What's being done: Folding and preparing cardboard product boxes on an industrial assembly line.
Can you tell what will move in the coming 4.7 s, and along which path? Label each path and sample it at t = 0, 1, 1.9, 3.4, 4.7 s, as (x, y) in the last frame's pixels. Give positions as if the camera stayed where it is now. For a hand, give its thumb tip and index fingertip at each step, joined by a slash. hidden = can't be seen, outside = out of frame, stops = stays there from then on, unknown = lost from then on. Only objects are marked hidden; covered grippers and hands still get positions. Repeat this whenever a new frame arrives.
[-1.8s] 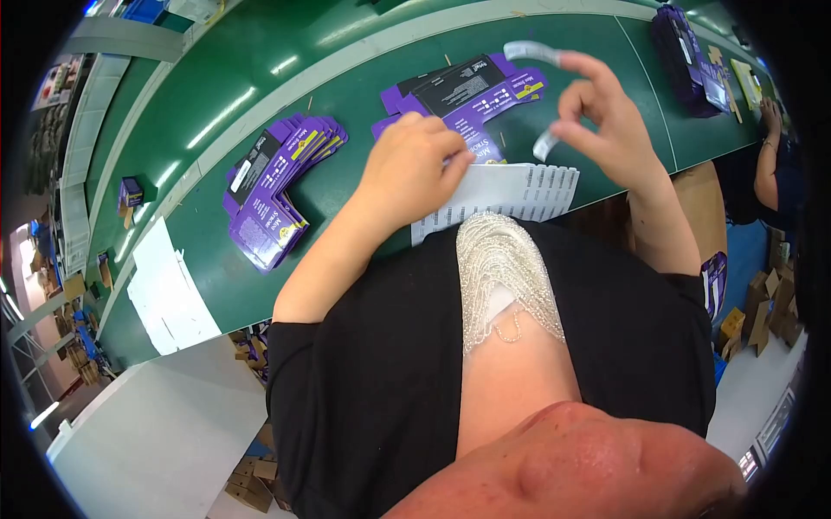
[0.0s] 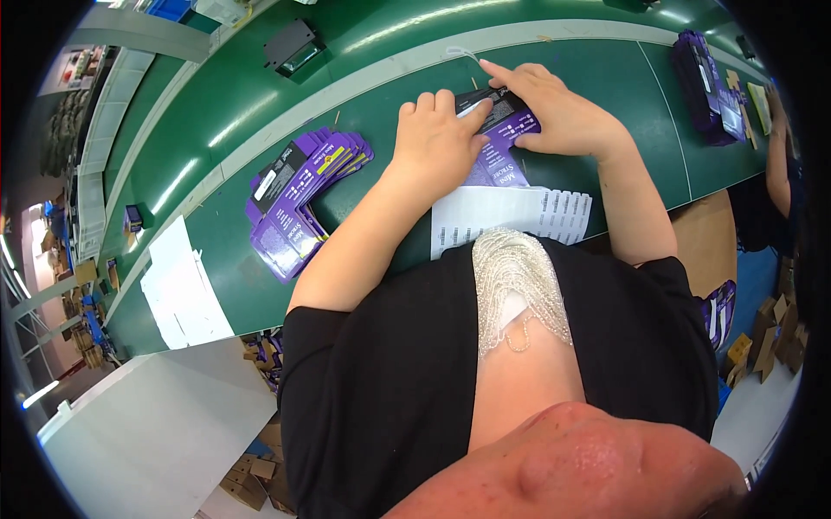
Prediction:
flat purple cardboard box: (493, 136) (314, 165) (290, 200) hidden hidden
flat purple cardboard box: hidden (481, 148) (481, 148) (293, 196) (288, 201)
small white barcode sticker: (469, 110) hidden (270, 181) hidden hidden
small white barcode sticker: (462, 53) (496, 99) (478, 112) hidden (263, 187)
left hand: (471, 132)/(471, 103) (419, 156)/(413, 112) (458, 144)/(461, 129) (285, 191)/(254, 152) (489, 152)/(485, 151)
right hand: (524, 123)/(486, 69) (499, 93)/(507, 73) (483, 108)/(487, 81) (577, 153)/(567, 129) (522, 121)/(526, 49)

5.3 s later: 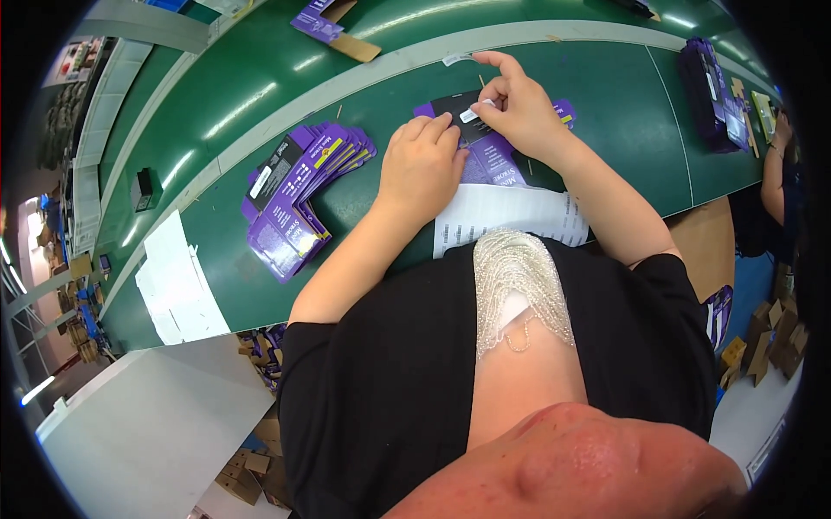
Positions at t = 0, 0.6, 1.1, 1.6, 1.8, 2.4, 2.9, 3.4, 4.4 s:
flat purple cardboard box: (483, 143) (483, 143) (489, 141) (489, 142) (495, 145) (329, 157) (292, 200) stops
flat purple cardboard box: hidden hidden hidden hidden hidden (493, 148) (493, 148) (504, 143) (527, 167)
small white barcode sticker: (474, 112) (468, 115) (469, 114) (476, 106) (444, 113) (345, 143) (274, 175) stops
small white barcode sticker: (457, 57) (449, 65) (475, 52) (473, 55) (446, 51) (506, 109) (490, 112) stops
left hand: (461, 154)/(456, 133) (459, 152)/(456, 129) (466, 144)/(468, 115) (464, 131)/(452, 84) (477, 143)/(463, 77) (339, 168)/(308, 112) (479, 162)/(472, 134) (486, 153)/(482, 115) (472, 140)/(477, 113)
right hand: (481, 110)/(475, 62) (476, 112)/(467, 67) (505, 105)/(487, 58) (535, 126)/(489, 67) (511, 141)/(455, 77) (511, 101)/(520, 96) (492, 105)/(502, 86) (509, 111)/(510, 82) (559, 153)/(540, 97)

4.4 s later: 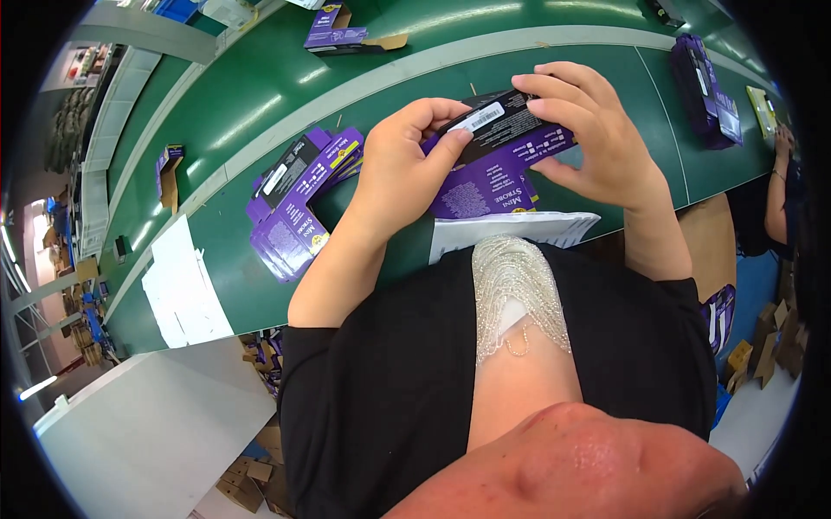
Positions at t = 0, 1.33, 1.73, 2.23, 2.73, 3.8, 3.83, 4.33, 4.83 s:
flat purple cardboard box: (500, 158) (410, 90) (414, 62) (483, 172) (476, 175) (481, 177) (482, 177) (483, 174) (496, 176)
small white barcode sticker: (478, 119) (426, 156) (363, 97) (453, 107) (459, 120) (462, 125) (463, 126) (474, 135) (476, 123)
left hand: (460, 142)/(465, 117) (480, 171)/(454, 99) (405, 113)/(385, 77) (450, 143)/(450, 123) unknown
right hand: (546, 153)/(520, 98) (528, 82)/(512, 42) (526, 87)/(518, 71) (485, 87)/(482, 82) (491, 99)/(485, 96) (489, 107)/(496, 97) (490, 109)/(496, 98) (494, 130)/(501, 122) (494, 103)/(501, 102)

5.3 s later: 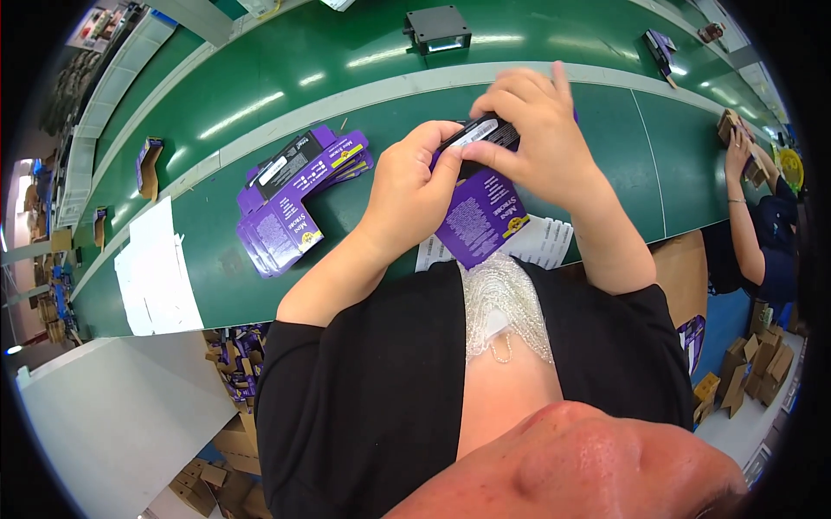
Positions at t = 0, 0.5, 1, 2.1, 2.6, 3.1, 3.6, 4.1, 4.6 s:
flat purple cardboard box: (483, 178) (479, 182) (529, 187) (279, 197) (290, 190) stops
white barcode label sheet: (517, 244) (517, 244) (517, 244) (517, 244) (542, 238) (542, 235) (529, 232) (504, 229) (504, 229)
small white barcode sticker: (476, 132) (475, 132) (547, 162) (260, 173) (273, 165) stops
small white barcode sticker: hidden hidden hidden hidden hidden hidden (607, 239) (495, 142) (488, 145)
left hand: (454, 155)/(465, 141) (447, 144)/(453, 145) (429, 190)/(426, 176) (238, 170)/(234, 161) (532, 218)/(539, 207) (541, 209)/(540, 205) (529, 207)/(531, 203) (482, 178)/(486, 158) (481, 180)/(485, 157)
right hand: (492, 115)/(491, 97) (488, 116)/(468, 105) (541, 143)/(532, 105) (570, 185)/(562, 158) (565, 222)/(557, 206) (568, 217)/(566, 204) (609, 221)/(610, 203) (508, 135)/(513, 89) (502, 138)/(507, 96)

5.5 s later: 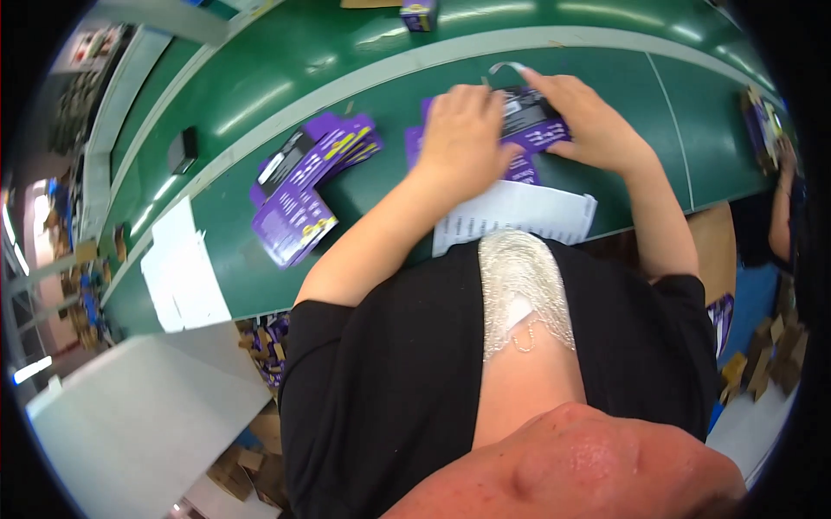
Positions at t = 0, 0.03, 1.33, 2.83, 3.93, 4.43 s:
flat purple cardboard box: (514, 138) (523, 134) (294, 179) (294, 179) hidden hidden
flat purple cardboard box: hidden hidden (493, 141) (500, 128) (288, 186) (288, 186)
white barcode label sheet: (514, 213) (514, 213) (514, 213) (514, 213) (536, 207) (516, 206)
small white barcode sticker: (510, 108) (504, 108) (271, 163) (271, 163) hidden hidden
small white barcode sticker: (504, 66) (509, 57) (480, 116) (487, 103) (265, 174) (265, 174)
small white barcode sticker: hidden hidden hidden hidden (587, 197) (548, 128)
left hand: (507, 138)/(501, 92) (517, 140)/(511, 88) (477, 160)/(461, 135) (489, 125)/(474, 78) (522, 197)/(538, 175) (487, 145)/(477, 119)
right hand: (554, 140)/(521, 77) (554, 141)/(520, 74) (483, 111)/(488, 91) (547, 124)/(537, 102) (598, 201)/(598, 199) (565, 127)/(570, 120)

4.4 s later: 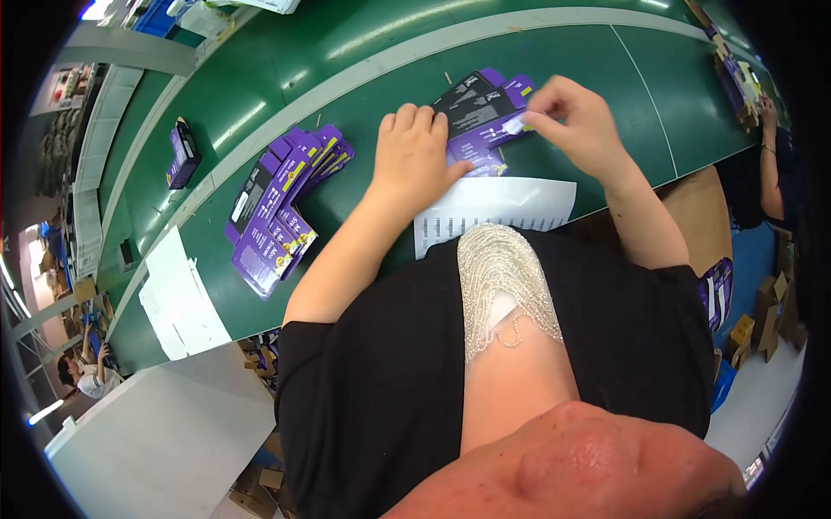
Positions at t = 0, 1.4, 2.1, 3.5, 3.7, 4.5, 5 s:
flat purple cardboard box: (467, 132) (462, 141) (479, 136) (256, 219) stops
white barcode label sheet: (495, 208) (495, 208) (495, 208) (526, 176) (456, 131) (429, 160) (424, 149)
small white barcode sticker: (515, 123) (453, 121) hidden (232, 195) stops
left hand: (455, 148)/(441, 123) (450, 159)/(449, 124) (476, 146)/(456, 95) (450, 152)/(454, 156) (409, 276)/(435, 290) (437, 244)/(428, 237) (439, 233)/(428, 227)
right hand: (532, 120)/(537, 113) (471, 115)/(462, 94) (523, 135)/(487, 97) unknown

